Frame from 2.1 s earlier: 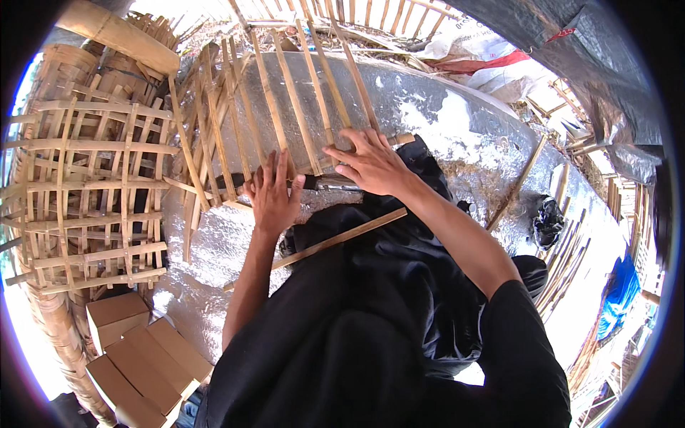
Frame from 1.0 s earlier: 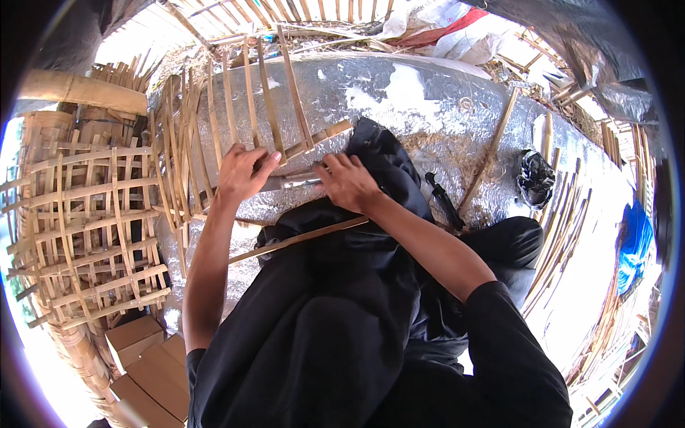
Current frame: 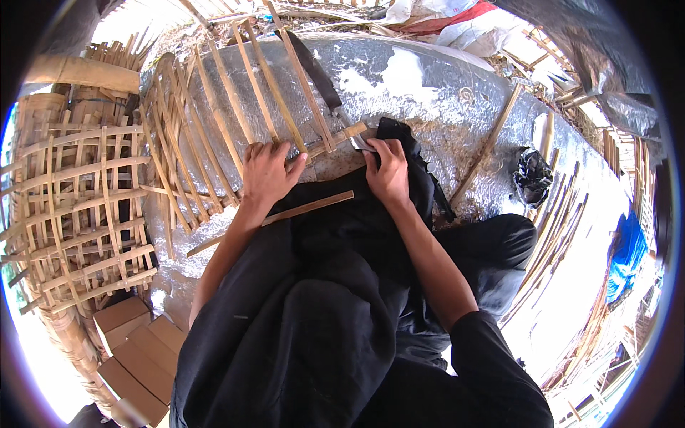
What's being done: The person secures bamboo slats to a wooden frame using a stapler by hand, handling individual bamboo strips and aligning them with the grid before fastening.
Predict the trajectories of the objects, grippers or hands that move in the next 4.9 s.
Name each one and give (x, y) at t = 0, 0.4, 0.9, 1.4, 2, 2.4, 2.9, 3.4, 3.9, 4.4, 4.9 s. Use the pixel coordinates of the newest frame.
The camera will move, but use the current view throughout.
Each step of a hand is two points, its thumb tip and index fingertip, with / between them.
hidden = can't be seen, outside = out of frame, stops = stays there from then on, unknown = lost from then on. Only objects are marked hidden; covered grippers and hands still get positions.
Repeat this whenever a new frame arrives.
long flat bamboo strip: (272, 218) (272, 218) (298, 194) (280, 187) (297, 182) (349, 183) (389, 175) (288, 160) (282, 179) (280, 172) (326, 163)
bamboo frame of parallel slats: (227, 120) (226, 137) (221, 127) stops
left hand: (303, 157)/(288, 152) (309, 163)/(326, 142) (262, 180)/(264, 163) (138, 205)/(153, 167) (158, 204)/(167, 194) (211, 217)/(226, 214) (405, 249)/(397, 228) (304, 211)/(297, 210) (275, 206)/(266, 201) (273, 182)/(274, 170) unknown
right hand: (366, 153)/(372, 139) (364, 210)/(366, 195) (353, 219)/(351, 211) (377, 302)/(378, 301) (406, 309)/(401, 299) (527, 257)/(530, 228) (540, 209)/(527, 198) (551, 197)/(555, 188) (520, 200)/(524, 194) (523, 188)/(525, 185) (546, 176)/(544, 154)

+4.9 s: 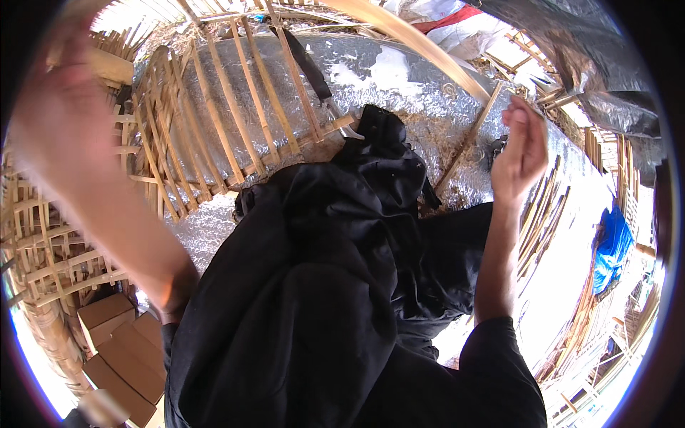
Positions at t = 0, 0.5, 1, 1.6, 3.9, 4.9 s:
long flat bamboo strip: (307, 142) (357, 135) (392, 137) (394, 145) (401, 152) (360, 146)
small black claw hammer: (429, 194) hidden hidden hidden hidden (364, 115)
right hand: (516, 112)/(512, 98) (390, 154)/(397, 149) (412, 149)/(419, 153) (405, 148)/(411, 145) (409, 201)/(414, 186) (304, 128)/(313, 117)

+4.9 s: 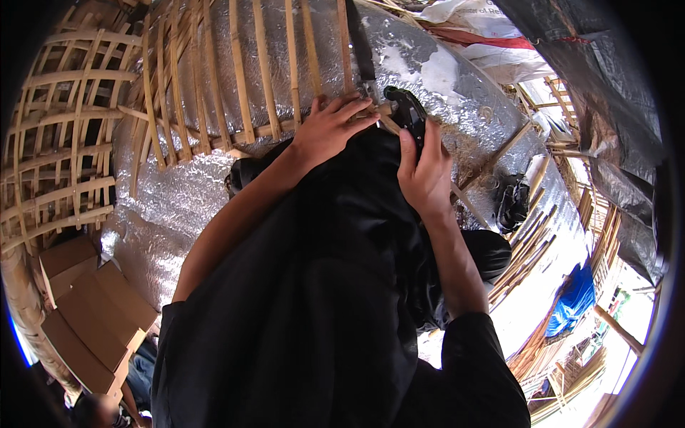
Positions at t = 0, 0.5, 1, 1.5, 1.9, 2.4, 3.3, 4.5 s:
long flat bamboo strip: (433, 166) (436, 173) (443, 166) (448, 177) (450, 180) (453, 176) (455, 176) (447, 169)
small black claw hammer: (410, 116) (409, 119) (423, 124) (425, 136) (419, 135) (416, 137) (416, 137) (428, 114)
left hand: (348, 127)/(374, 119) (352, 138)/(374, 127) (366, 134)/(375, 117) (384, 127)/(388, 118) (373, 122)/(379, 116) (379, 123)/(384, 117) (380, 123)/(386, 118) (371, 130)/(383, 111)
right hand: (397, 130)/(410, 120) (393, 143)/(411, 129) (414, 133)/(432, 121) (414, 148)/(429, 140) (411, 141)/(425, 134) (411, 152)/(426, 147) (411, 147)/(423, 144) (405, 131)/(416, 127)

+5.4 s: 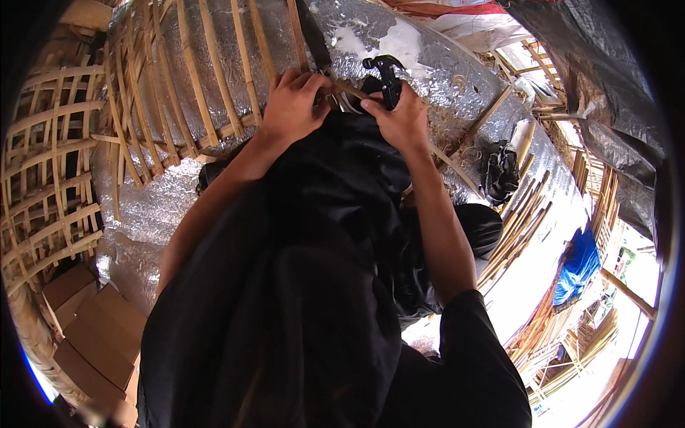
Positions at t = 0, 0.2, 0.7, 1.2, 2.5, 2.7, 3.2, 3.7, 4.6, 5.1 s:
long flat bamboo strip: (422, 139) (427, 142) (433, 153) (400, 143) (385, 147) (384, 146) (387, 143) (414, 158) (421, 163) (423, 156)
small black claw hammer: (390, 83) (395, 84) (394, 92) (367, 87) (348, 92) (349, 91) (351, 86) (369, 90) (357, 100) (361, 94)
left hand: (330, 105)/(329, 84) (350, 103)/(339, 68) (341, 110)/(336, 77) (290, 123)/(309, 84) (294, 119)/(292, 94) (286, 121)/(287, 97) (288, 127)/(291, 95) (321, 109)/(322, 91) (329, 99)/(310, 78) (336, 99)/(321, 78)
right hand: (365, 101)/(383, 93) (371, 103)/(392, 96) (369, 112)/(389, 104) (344, 107)/(364, 99) (325, 110)/(343, 107) (325, 109)/(344, 105) (327, 110)/(349, 103) (349, 112)/(365, 115) (348, 112)/(369, 103) (354, 105)/(373, 101)

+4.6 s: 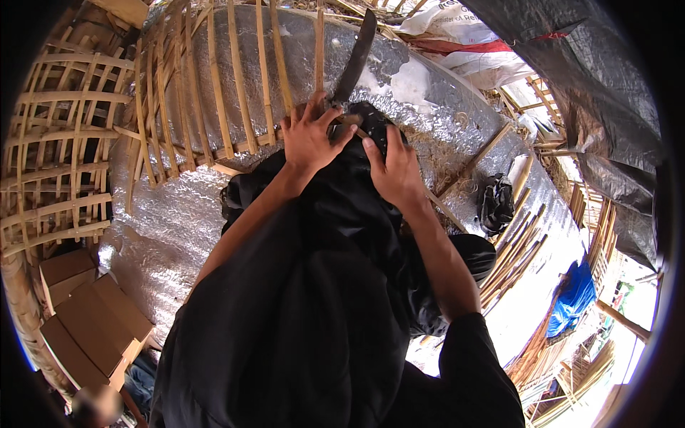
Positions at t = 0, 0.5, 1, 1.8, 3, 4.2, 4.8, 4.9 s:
long flat bamboo strip: (420, 182) (423, 178) (413, 171) (427, 179) (421, 185) (409, 178) (399, 174) (397, 173)
dark-bladed machete: (346, 86) (346, 86) (346, 86) (360, 91) (350, 94) stops
small black claw hammer: (376, 131) (378, 126) (380, 122) (391, 122) (379, 136) (372, 135) (376, 135) (344, 123)
left hand: (353, 128)/(340, 109) (358, 128)/(348, 110) (336, 124)/(331, 99) (347, 135)/(348, 99) (355, 134)/(341, 113) (317, 141)/(335, 114) (304, 134)/(325, 107) (304, 136)/(324, 110)
right hand: (369, 139)/(384, 133) (372, 134)/(386, 132) (371, 130)/(388, 130) (378, 132)/(397, 130) (369, 148)/(382, 135) (364, 147)/(378, 144) (353, 134)/(367, 134) (343, 138)/(358, 136)

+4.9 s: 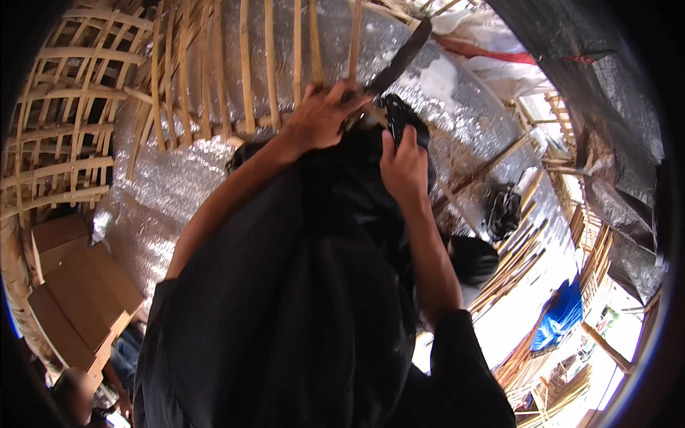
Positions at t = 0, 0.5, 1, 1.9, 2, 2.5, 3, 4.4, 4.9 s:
long flat bamboo strip: (437, 181) (442, 200) (433, 175) (440, 196) (448, 194) (447, 190) (432, 191) (450, 184) (441, 180)
small black claw hammer: (397, 120) (394, 148) (402, 137) (414, 133) (452, 124) (417, 127) (437, 126) (426, 104) (389, 134)
left hand: (344, 125)/(374, 102) (346, 140)/(377, 113) (336, 124)/(361, 105) (335, 138)/(361, 115) (337, 134)/(362, 109) (343, 135)/(362, 111) (338, 142)/(347, 120) (348, 142)/(357, 116) (346, 139)/(355, 114)
right hand: (393, 135)/(408, 136) (395, 155)/(411, 155) (389, 147)/(405, 147) (394, 142)/(410, 148) (406, 138)/(420, 145) (406, 138)/(421, 139) (390, 143)/(404, 142) (395, 141)/(415, 147) (382, 144)/(402, 143)

